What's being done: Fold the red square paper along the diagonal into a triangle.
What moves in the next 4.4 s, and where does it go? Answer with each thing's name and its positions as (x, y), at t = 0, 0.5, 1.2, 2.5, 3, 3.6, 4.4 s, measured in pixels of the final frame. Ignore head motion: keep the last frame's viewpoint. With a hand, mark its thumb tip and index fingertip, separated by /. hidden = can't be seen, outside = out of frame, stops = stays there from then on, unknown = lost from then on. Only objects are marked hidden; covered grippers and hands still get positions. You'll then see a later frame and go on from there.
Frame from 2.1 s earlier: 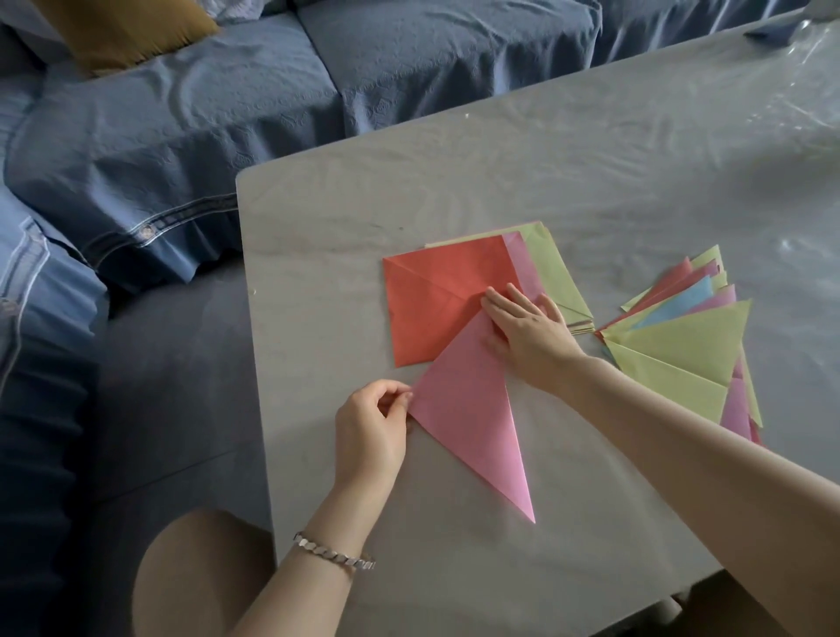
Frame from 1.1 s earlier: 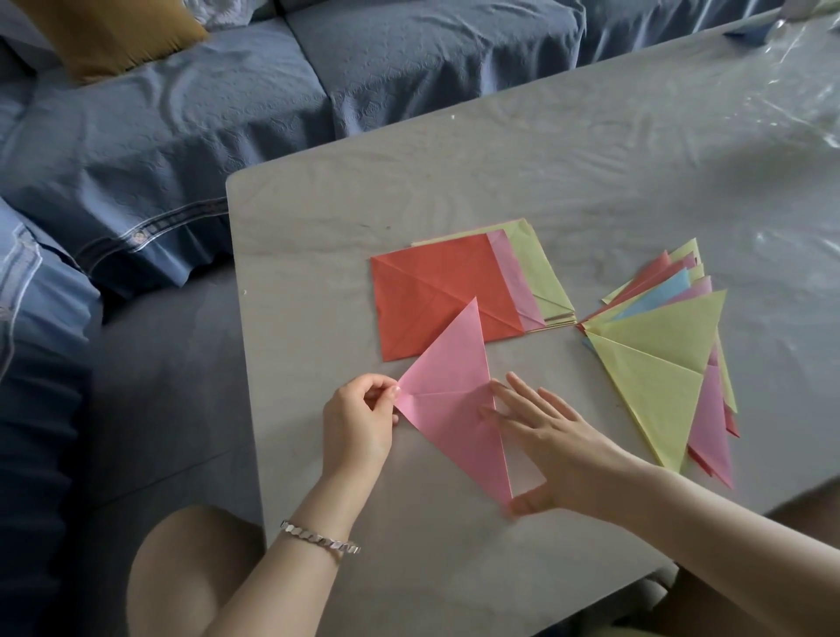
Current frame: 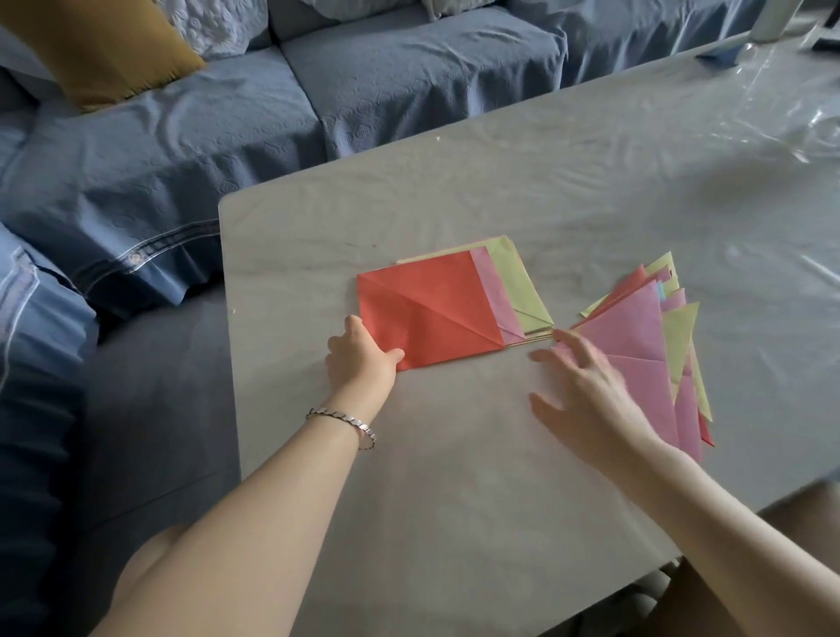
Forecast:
red paper sheet: (428, 307) (443, 329) (431, 401) (463, 436) (460, 441) (463, 445) (426, 371)
left hand: (398, 348)/(361, 329) (396, 369)/(381, 366) (382, 332)/(389, 334) (447, 396)/(451, 369) (445, 393)/(447, 368) (442, 397)/(452, 376) (379, 387)/(382, 388)
right hand: (535, 394)/(530, 349) (492, 391)/(474, 359) (472, 448)/(462, 445) (465, 390)/(467, 367) (471, 400)/(459, 368) (460, 395)/(455, 388) (413, 427)/(405, 423)

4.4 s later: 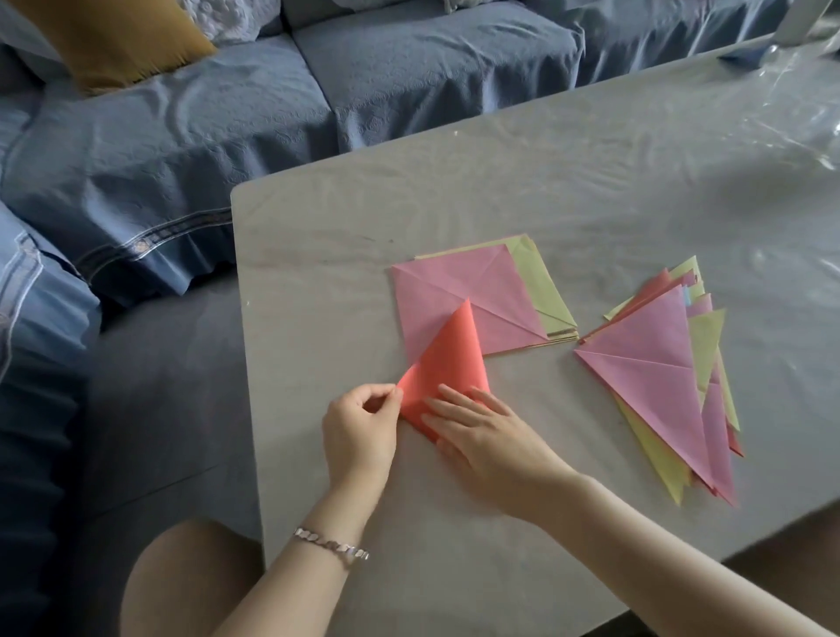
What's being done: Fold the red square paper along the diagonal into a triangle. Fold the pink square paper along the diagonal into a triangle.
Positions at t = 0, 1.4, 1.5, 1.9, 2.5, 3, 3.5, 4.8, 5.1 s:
red paper sheet: (449, 370) (456, 403) (453, 403) (456, 401) (457, 401) (552, 367) (671, 367) stops
pink paper sheet: (470, 289) (470, 289) (470, 289) (470, 289) (470, 289) (470, 289) (487, 298) (485, 311) (452, 382)
left hand: (399, 386)/(402, 386) (395, 388)/(398, 387) (395, 387)/(398, 387) (396, 388)/(400, 390) (394, 388)/(398, 389) (437, 359)/(444, 366) (437, 350)/(400, 321) (436, 330)/(421, 321) (393, 392)/(374, 367)
right hand: (436, 428)/(425, 422) (458, 331)/(462, 295) (457, 344)/(465, 296) (477, 420)/(472, 319) (492, 515)/(490, 378) (556, 383)/(554, 359) (575, 372)/(560, 326) (520, 384)/(508, 334) (502, 425)/(496, 425)

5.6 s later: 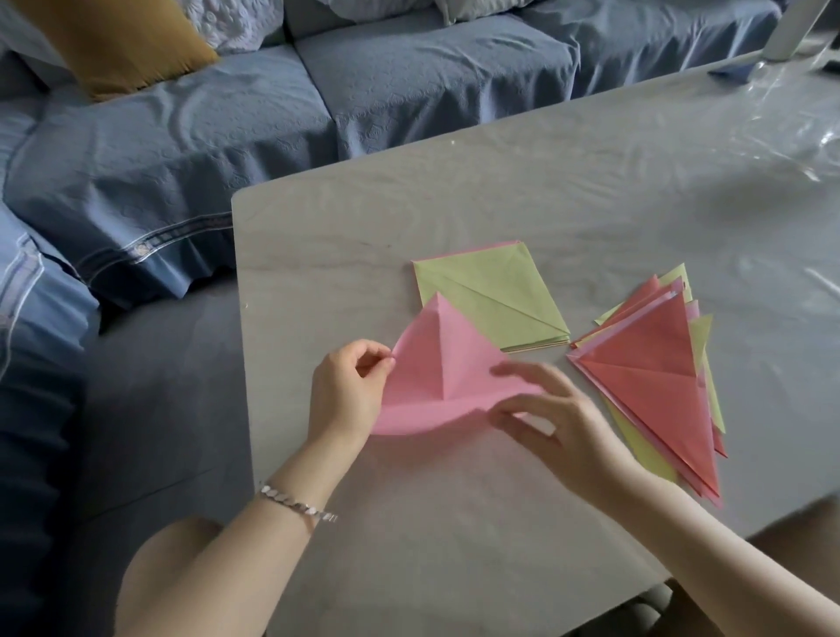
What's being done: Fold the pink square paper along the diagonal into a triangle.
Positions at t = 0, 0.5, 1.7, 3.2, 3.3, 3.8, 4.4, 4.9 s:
pink paper sheet: (440, 374) (469, 403) (487, 418) (484, 441) (471, 453) (453, 363) (457, 414) (455, 419)
left hand: (390, 358)/(396, 361) (429, 391)/(431, 389) (477, 380)/(476, 345) (459, 391)/(475, 365) (460, 394)/(471, 365) (400, 394)/(405, 399) stops
right hand: (490, 413)/(484, 415) (499, 389)/(498, 384) (500, 389)/(497, 384) (489, 390)/(487, 387) (475, 399)/(468, 399) (415, 423)/(402, 403) (476, 374)/(469, 355) (462, 369)/(465, 313)

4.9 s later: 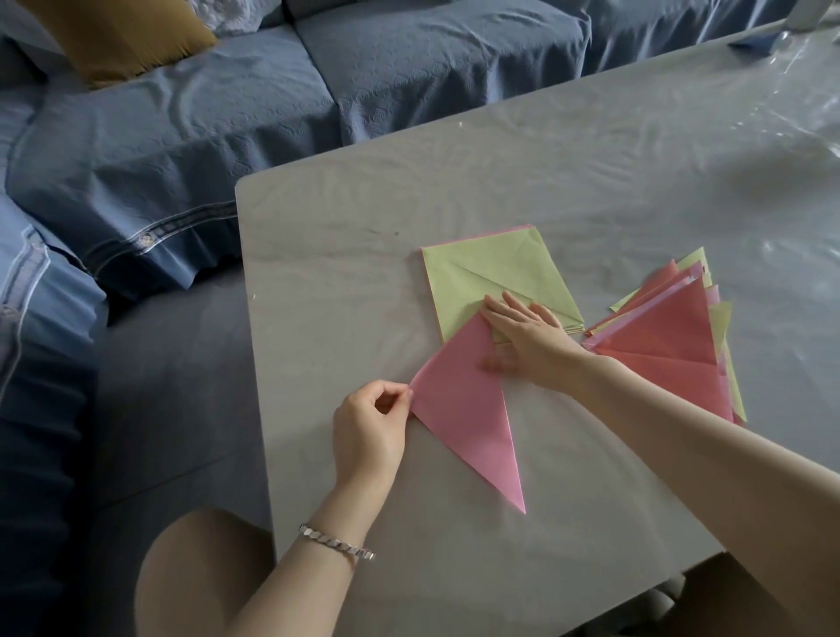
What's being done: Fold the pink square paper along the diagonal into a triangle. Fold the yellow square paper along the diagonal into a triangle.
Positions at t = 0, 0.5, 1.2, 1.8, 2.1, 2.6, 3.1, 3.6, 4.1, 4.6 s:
pink paper sheet: (469, 408) (474, 398) (656, 345) (654, 352) stops
yellow paper sheet: (493, 274) (493, 274) (493, 274) (506, 279) (506, 281) (447, 378) (452, 408) (456, 396) (502, 413) (511, 419)
left hand: (409, 390)/(415, 394) (407, 392)/(414, 395) (456, 333)/(431, 312) (459, 317)/(434, 309) (463, 327)/(447, 323) (375, 421)/(376, 416) (411, 384)/(396, 382) (407, 363)/(415, 362) (484, 368)/(484, 330) (488, 374)/(493, 335)
right hand: (474, 358)/(477, 301) (514, 525)/(493, 379) (655, 389)/(664, 345) (509, 353)/(501, 331) (511, 366)/(503, 329) (477, 480)/(460, 409) (501, 466)/(487, 462) (508, 423)/(488, 423) (506, 380)/(509, 382) (515, 376)/(521, 380)

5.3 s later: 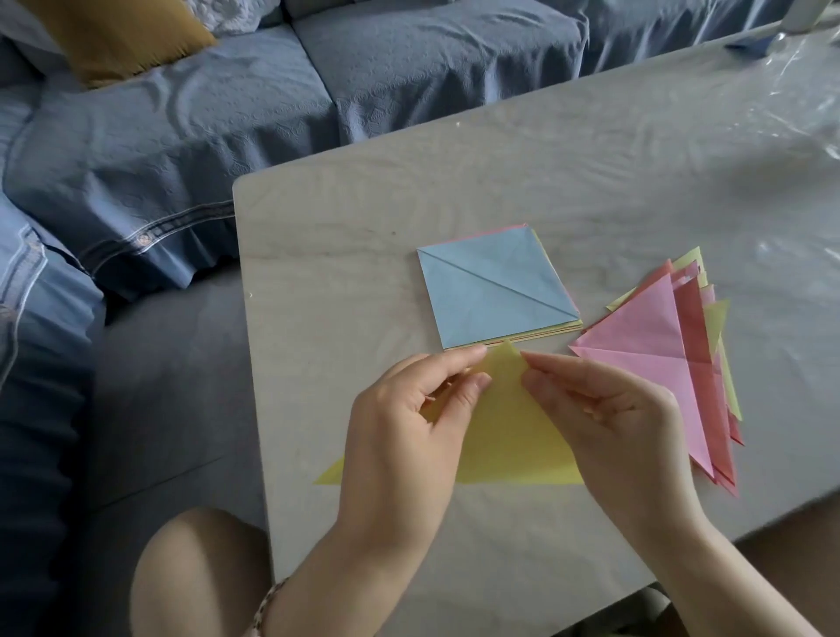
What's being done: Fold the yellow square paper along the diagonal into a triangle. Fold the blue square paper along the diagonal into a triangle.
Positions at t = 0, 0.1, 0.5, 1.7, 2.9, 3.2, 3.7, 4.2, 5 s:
yellow paper sheet: (507, 428) (507, 436) (510, 445) (463, 401) (467, 406) (463, 403) (466, 402) (524, 372) (647, 360)
left hand: (486, 373)/(495, 345) (486, 374)/(496, 344) (487, 379)/(501, 357) (405, 388)/(413, 394) (403, 388)/(409, 393) (402, 390)/(409, 393) (402, 389)/(409, 394) (445, 365)/(449, 369) (457, 330)/(444, 307)
right hand: (516, 380)/(516, 364) (516, 381)/(519, 365) (516, 383)/(520, 375) (495, 413)/(488, 415) (471, 340)/(479, 293) (478, 411)/(480, 325) (501, 513)/(494, 374) (524, 378)/(520, 350) (514, 339)/(500, 329)

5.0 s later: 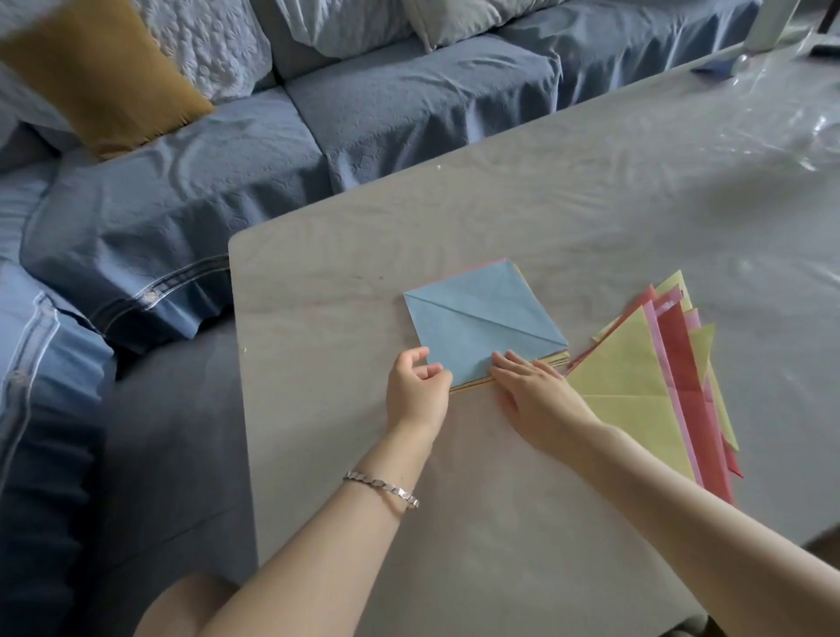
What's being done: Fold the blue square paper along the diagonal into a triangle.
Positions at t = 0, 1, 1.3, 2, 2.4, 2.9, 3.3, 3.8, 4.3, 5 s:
blue paper sheet: (483, 322) (463, 345) (422, 404) (426, 441) (451, 492) (449, 519) (455, 524) (461, 530) (443, 554) (425, 449)
left hand: (442, 373)/(428, 350) (428, 358)/(391, 350) (387, 423)/(369, 409) (401, 419)/(404, 424) (459, 448)/(453, 410) (449, 457)/(452, 437) (449, 462)/(457, 433) (450, 463)/(464, 451) (465, 463)/(469, 450) (386, 453)/(393, 456)
right hand: (499, 378)/(486, 368) (488, 441)/(463, 409) (508, 442)/(487, 426) (482, 436)/(474, 423) (470, 450)/(480, 458) (474, 451)/(474, 443) (479, 455)/(479, 446) (483, 455)/(481, 456) (474, 483)/(462, 474) (456, 499)/(450, 486)

